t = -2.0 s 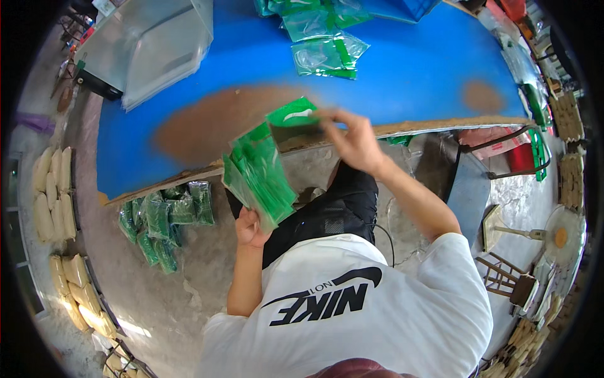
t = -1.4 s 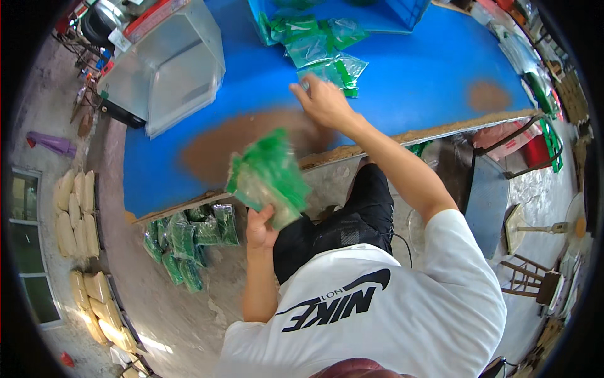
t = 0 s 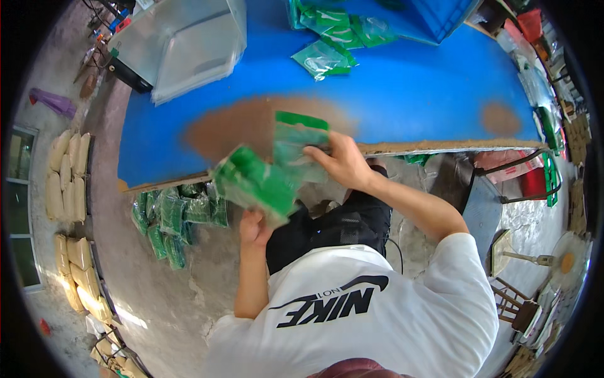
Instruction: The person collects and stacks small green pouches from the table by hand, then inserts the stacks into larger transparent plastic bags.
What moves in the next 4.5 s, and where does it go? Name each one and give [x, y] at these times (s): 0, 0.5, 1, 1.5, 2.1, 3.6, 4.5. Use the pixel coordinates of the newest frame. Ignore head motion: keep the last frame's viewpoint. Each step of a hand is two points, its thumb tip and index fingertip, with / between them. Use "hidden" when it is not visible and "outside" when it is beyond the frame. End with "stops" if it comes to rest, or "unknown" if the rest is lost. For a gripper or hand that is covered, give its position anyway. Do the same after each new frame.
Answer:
stack of green pouches: [255, 184] [251, 177] [247, 182] [265, 180] [270, 182] [264, 180] [259, 176]
small green pouch: [301, 146] [270, 144] hidden hidden hidden hidden hidden
small green pouch: [320, 59] [320, 59] [285, 136] [281, 156] hidden hidden hidden
small green pouch: hidden hidden hidden hidden hidden [353, 79] [287, 121]
left hand: [260, 213]/[263, 188] [256, 199]/[254, 181] [249, 213]/[251, 193] [269, 203]/[269, 182] [269, 205]/[279, 181] [257, 207]/[262, 186] [259, 201]/[260, 181]
right hand: [308, 148]/[306, 138] [285, 154]/[277, 132] [302, 164]/[296, 135] [312, 164]/[294, 159] [321, 49]/[333, 19] [330, 91]/[331, 78] [308, 154]/[315, 111]

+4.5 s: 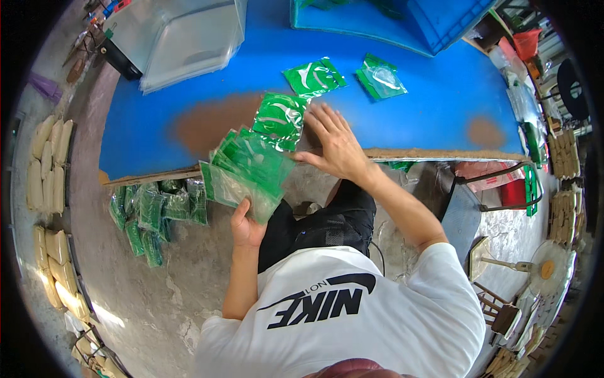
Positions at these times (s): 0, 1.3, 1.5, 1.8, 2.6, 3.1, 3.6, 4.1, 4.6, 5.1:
stack of green pouches: [245, 175] [221, 199] [245, 167] [259, 178] [253, 178] [255, 168] [243, 166] [255, 160] [268, 154] [291, 104]
small green pouch: [314, 77] [277, 134] [275, 155] hidden hidden hidden hidden hidden hidden hidden
small green pouch: [381, 77] [381, 77] [381, 77] [375, 83] [340, 96] [311, 114] hidden hidden hidden hidden
left hand: [246, 200]/[246, 180] [210, 209]/[230, 178] [240, 195]/[247, 170] [247, 205]/[253, 182] [244, 207]/[256, 183] [247, 198]/[253, 174] [236, 198]/[242, 174] [245, 213]/[249, 186] [269, 190]/[260, 158] [296, 132]/[259, 73]
right hand: [299, 155]/[310, 112] [273, 155]/[276, 142] [297, 117]/[282, 134] [370, 83]/[394, 74] [325, 128]/[334, 102] [314, 157]/[313, 136] [370, 151]/[314, 129] [574, 227]/[438, 38] [367, 168]/[376, 61] [303, 123]/[322, 75]

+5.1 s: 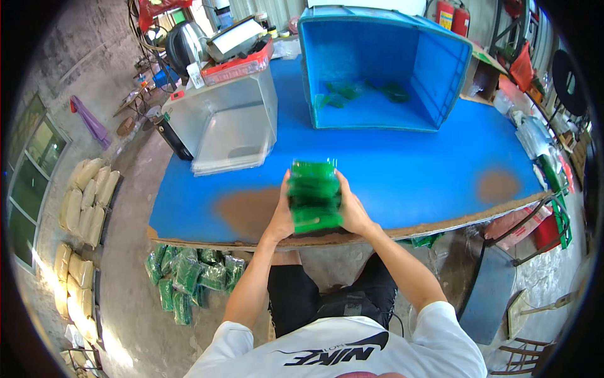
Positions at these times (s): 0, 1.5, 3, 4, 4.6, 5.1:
stack of green pouches: [314, 196] [293, 213] [283, 252] [289, 238] [291, 247] [294, 250]
small green pouch: hidden hidden [327, 213] [311, 215] [322, 233] [327, 238]
left hand: [318, 218]/[288, 170] [309, 234]/[295, 217] [270, 268]/[287, 251] [280, 261]/[290, 239] [289, 272]/[286, 246] [298, 273]/[288, 245]
right hand: [326, 211]/[339, 169] [338, 96]/[352, 87] [335, 216]/[334, 211] [325, 212]/[325, 223] [324, 216]/[328, 201] [333, 222]/[339, 216]

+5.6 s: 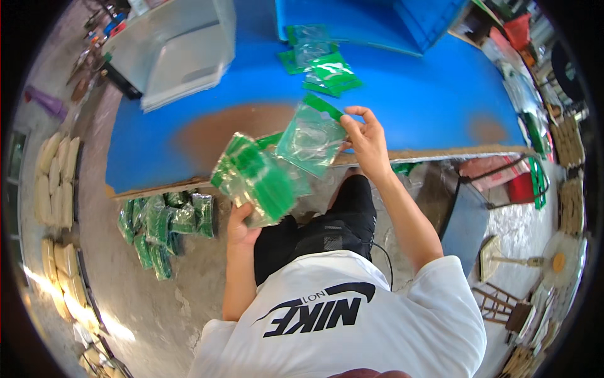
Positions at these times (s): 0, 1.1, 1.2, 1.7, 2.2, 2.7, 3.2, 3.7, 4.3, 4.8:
stack of green pouches: [253, 181] [229, 178] [230, 180] [237, 182] [249, 178] [269, 192] [259, 121] [263, 126] [278, 119] [287, 126]
small green pouch: [311, 135] [381, 183] [380, 183] hidden hidden hidden hidden hidden hidden hidden
small green pouch: [334, 73] [334, 73] [334, 73] [334, 73] [322, 73] [325, 175] hidden hidden hidden hidden
left hand: [249, 206]/[249, 182] [209, 203]/[222, 181] [209, 207]/[221, 182] [218, 212]/[231, 192] [248, 206]/[245, 181] [262, 225]/[269, 177] [262, 142]/[247, 107] [275, 143]/[235, 98] [278, 132]/[264, 102] [282, 140]/[260, 100]
right hand: [342, 121]/[342, 116] [393, 183]/[392, 181] [394, 181]/[393, 179] [339, 177]/[329, 179] [329, 67]/[329, 64] [278, 162]/[281, 169] [270, 149]/[274, 92] [268, 146]/[277, 95] [314, 106]/[316, 91] [319, 243]/[320, 227]

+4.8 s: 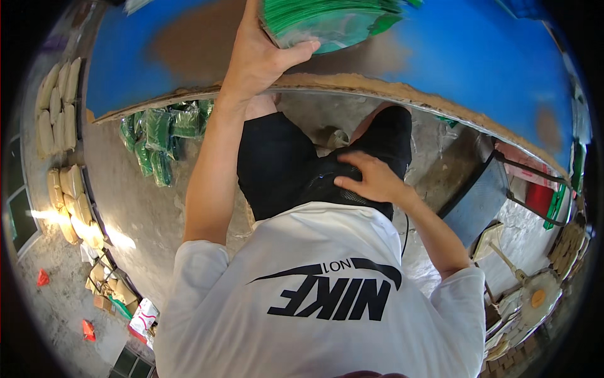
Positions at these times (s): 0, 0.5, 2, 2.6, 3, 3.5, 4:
stack of green pouches: [330, 23] [327, 31] [355, 30] [356, 29] [351, 17] [334, 6] [313, 13]
right hand: [338, 182]/[342, 159] [351, 206]/[360, 178] [341, 182]/[348, 164] [341, 194]/[343, 167] [358, 194]/[357, 172] [343, 170]/[350, 144] outside

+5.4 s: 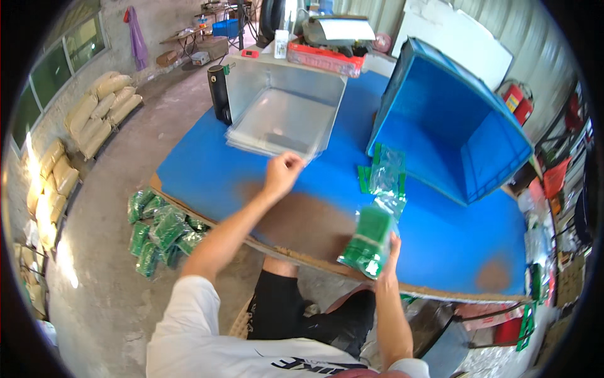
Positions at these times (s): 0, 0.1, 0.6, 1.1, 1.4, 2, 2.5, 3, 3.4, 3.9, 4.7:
stack of green pouches: [368, 243] [373, 243] [376, 251] [368, 255] [355, 246] [352, 243] [319, 231] [374, 236] [397, 265] [405, 262] [384, 264]
large transparent plastic bag: hidden hidden hidden [278, 140] [283, 137] [287, 188] [319, 212] [371, 221] [391, 241] [414, 240] [407, 278]
large transparent plastic bag: hidden hidden hidden hidden hidden [292, 198] [318, 213] [291, 205] [276, 169] [343, 158] [343, 158]
left hand: [304, 161]/[299, 164] [280, 140]/[270, 139] [280, 144]/[273, 144] [275, 142]/[268, 142] [270, 129]/[263, 134] [299, 143]/[282, 145] [322, 186]/[311, 198] [274, 210]/[264, 186] [267, 151]/[254, 136] [354, 167]/[356, 156] [434, 331]/[435, 330]
right hand: [391, 232]/[370, 225] [397, 237]/[372, 225] [398, 241]/[382, 229] [393, 243]/[375, 237] [377, 236]/[366, 231] [365, 236]/[360, 228] [328, 212]/[315, 214] [392, 223]/[389, 216] [409, 258]/[411, 247] [409, 258]/[413, 244] [388, 262]/[380, 252]

